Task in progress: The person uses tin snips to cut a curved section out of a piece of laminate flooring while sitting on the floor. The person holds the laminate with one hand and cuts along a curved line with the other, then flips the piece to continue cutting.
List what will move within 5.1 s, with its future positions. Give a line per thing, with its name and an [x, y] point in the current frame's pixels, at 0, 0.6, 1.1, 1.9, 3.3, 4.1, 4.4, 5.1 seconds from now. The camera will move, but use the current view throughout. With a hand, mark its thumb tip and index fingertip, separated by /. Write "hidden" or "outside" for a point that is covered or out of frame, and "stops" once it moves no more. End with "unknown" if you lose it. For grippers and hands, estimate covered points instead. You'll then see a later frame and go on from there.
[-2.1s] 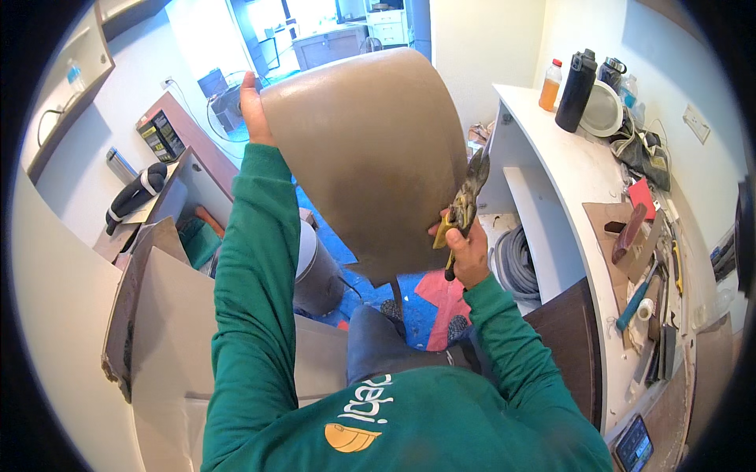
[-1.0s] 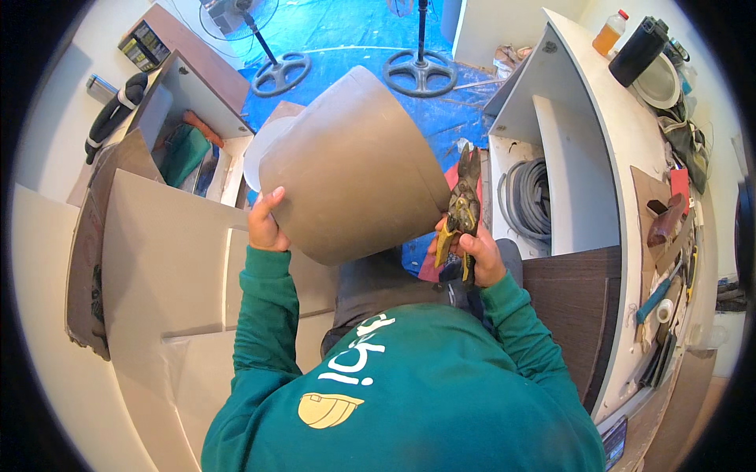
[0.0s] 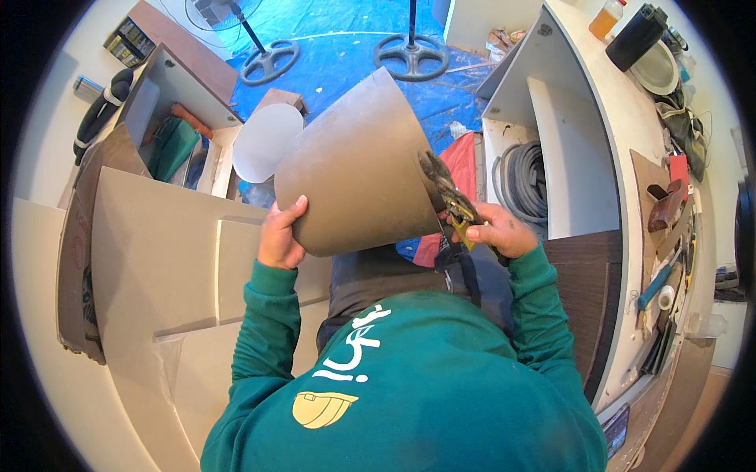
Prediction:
brown laminate sheet: [358, 173] [347, 158] [360, 157] [354, 163] [375, 176] [371, 185] [368, 181] [362, 172]
yellow and black tin snips: [454, 201] [455, 209] [468, 203] [472, 213] [482, 211] [465, 215] stops
left hand: [302, 197]/[304, 177] [279, 177]/[285, 159] [277, 165]/[287, 142] [253, 170]/[267, 147] [275, 183]/[291, 161] [268, 181]/[290, 163] unknown
right hand: [467, 231]/[449, 222] [463, 240]/[463, 223] [470, 228]/[467, 204] [488, 256]/[473, 218] [488, 245]/[469, 215] [476, 269]/[451, 232] [479, 261]/[451, 233] [476, 273]/[457, 229]

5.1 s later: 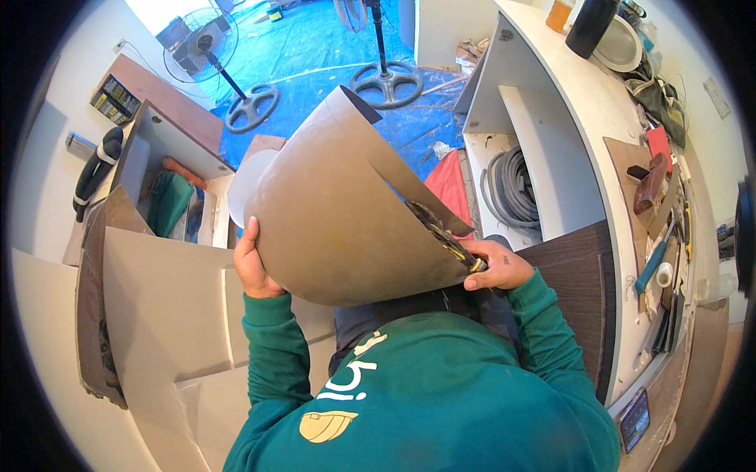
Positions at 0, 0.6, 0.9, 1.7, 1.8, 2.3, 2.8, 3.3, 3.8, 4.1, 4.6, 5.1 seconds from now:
brown laminate sheet: [347, 210] [332, 206] [337, 197] [347, 174] [343, 164] [317, 142] [341, 180] [349, 207] [342, 203] [342, 206] [345, 210] [336, 206]
yellow and black tin snips: [445, 237] [468, 234] [537, 195] [497, 195] [497, 198] [464, 223] [459, 211] [468, 233] [471, 234] [469, 236] [467, 231] [464, 227]
left hand: [250, 220]/[269, 201] [239, 214]/[257, 195] [239, 205]/[258, 186] [229, 158]/[251, 141] [217, 145]/[240, 128] [173, 122]/[193, 101] [217, 166]/[242, 147] [242, 195]/[261, 176] [233, 208]/[244, 182] [237, 213]/[246, 188] [247, 222]/[250, 195] [246, 222]/[245, 195]
right hand: [467, 289]/[445, 251] [490, 283]/[475, 229] [536, 239]/[509, 204] [490, 246]/[480, 204] [488, 251]/[478, 206] [460, 273]/[451, 221] [465, 271]/[450, 238] [472, 273]/[464, 244] [485, 284]/[461, 250] [481, 285]/[457, 246] [480, 285]/[459, 254] [475, 274]/[455, 247]

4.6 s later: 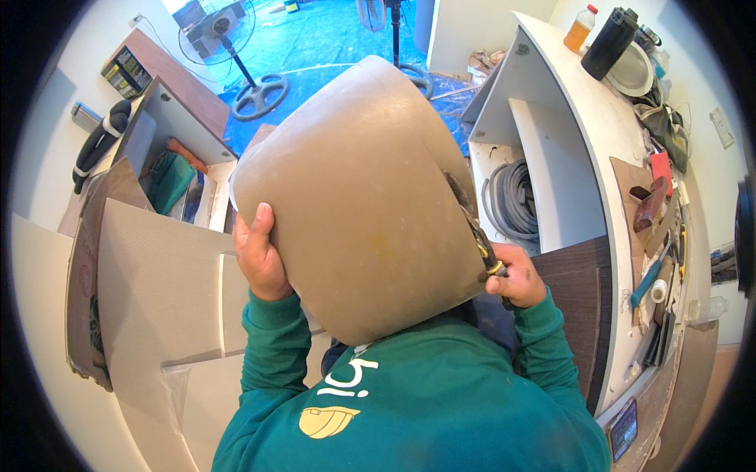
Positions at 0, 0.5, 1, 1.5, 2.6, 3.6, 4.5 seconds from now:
brown laminate sheet: [360, 203] [352, 198] [365, 204] [377, 210] [362, 198] [363, 203] [377, 172]
yellow and black tin snips: [477, 234] [475, 230] [473, 225] [474, 216] [470, 225] [463, 234] [484, 231]
left hand: [260, 205]/[265, 178] [260, 205]/[259, 178] [275, 208]/[276, 185] [291, 216]/[300, 189] [289, 232]/[283, 197] [281, 235]/[278, 203] [287, 164]/[290, 137]
right hand: [489, 286]/[466, 256] [484, 275]/[463, 249] [484, 272]/[463, 247] [482, 263]/[467, 239] [478, 266]/[463, 241] [489, 268]/[451, 268] [499, 266]/[470, 242]

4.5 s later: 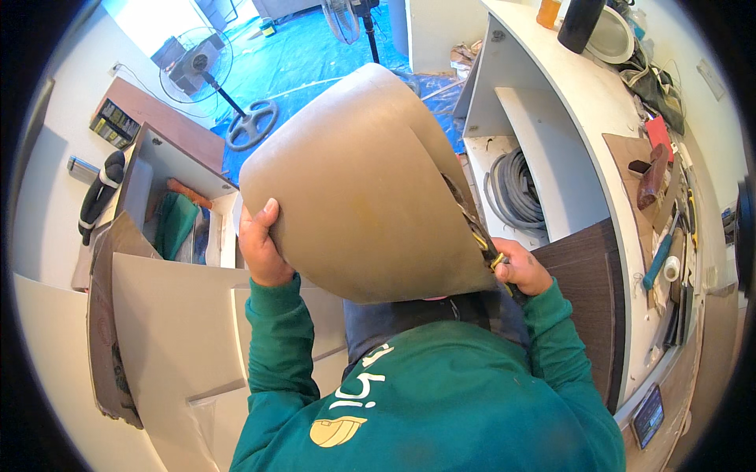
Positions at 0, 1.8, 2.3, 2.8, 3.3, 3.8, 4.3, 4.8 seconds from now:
brown laminate sheet: [360, 195] hidden hidden hidden [282, 255] [316, 289] [317, 283] [294, 273]
yellow and black tin snips: [480, 236] [367, 147] [357, 143] [390, 171] [423, 235] [434, 267] [413, 272] [394, 248]
right hand: [497, 272]/[468, 248] [372, 140]/[360, 168] [355, 142]/[361, 169] [400, 179]/[389, 198] [438, 254]/[421, 250] [450, 312]/[433, 283] [447, 327]/[407, 295] [424, 310]/[380, 272]

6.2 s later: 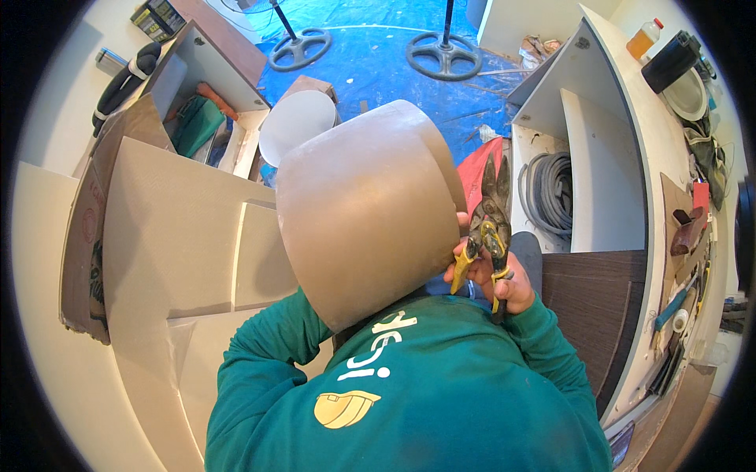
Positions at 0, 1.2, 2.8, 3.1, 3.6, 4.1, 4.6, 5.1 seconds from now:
brown laminate sheet: [369, 210] [348, 228] [361, 223] stops
yellow and black tin snips: [489, 230] [478, 245] [460, 242] [458, 236] [451, 232] [456, 228] [457, 236] [456, 239]
left hand: [397, 203]/[442, 208] [399, 210]/[437, 196] [378, 197]/[395, 174] [396, 206]/[412, 183] [408, 219]/[426, 195] [391, 220]/[404, 192] [294, 231]/[308, 197] [295, 227]/[302, 193]
right hand: [502, 291]/[458, 248] [502, 302]/[485, 278] [474, 271]/[459, 280] [466, 261]/[453, 269] [463, 251]/[444, 267] [461, 263]/[442, 240] [453, 274]/[438, 247] [448, 278]/[436, 249]

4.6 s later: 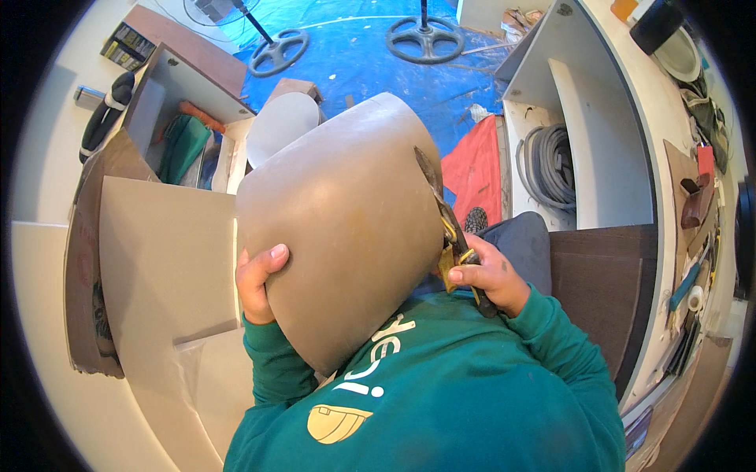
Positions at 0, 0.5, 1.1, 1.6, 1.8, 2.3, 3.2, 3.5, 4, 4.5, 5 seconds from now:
brown laminate sheet: [345, 227] [346, 225] [325, 101] [349, 177] [350, 189] [352, 202] [348, 211] [350, 212] [353, 212] [352, 204] [360, 174]
yellow and black tin snips: [451, 230] [451, 232] [451, 85] [466, 191] [461, 207] [488, 203] [467, 233] [464, 230] [478, 220] [474, 229] [404, 249]
left hand: [276, 248]/[289, 209] [278, 243]/[283, 206] [234, 101]/[239, 74] [292, 244]/[281, 214] [304, 255]/[299, 230] [290, 255]/[289, 223] [303, 274]/[301, 238] [301, 273]/[305, 240] [303, 274]/[306, 241] [318, 270]/[314, 239] [382, 252]/[383, 232]
right hand: [450, 271]/[434, 242] [446, 276]/[432, 245] [444, 130]/[439, 117] [469, 229]/[454, 210] [467, 238]/[455, 228] [495, 228]/[475, 243] [480, 277]/[482, 272] [475, 268]/[480, 268] [484, 257]/[482, 258] [480, 281]/[473, 256] [428, 300]/[420, 273]

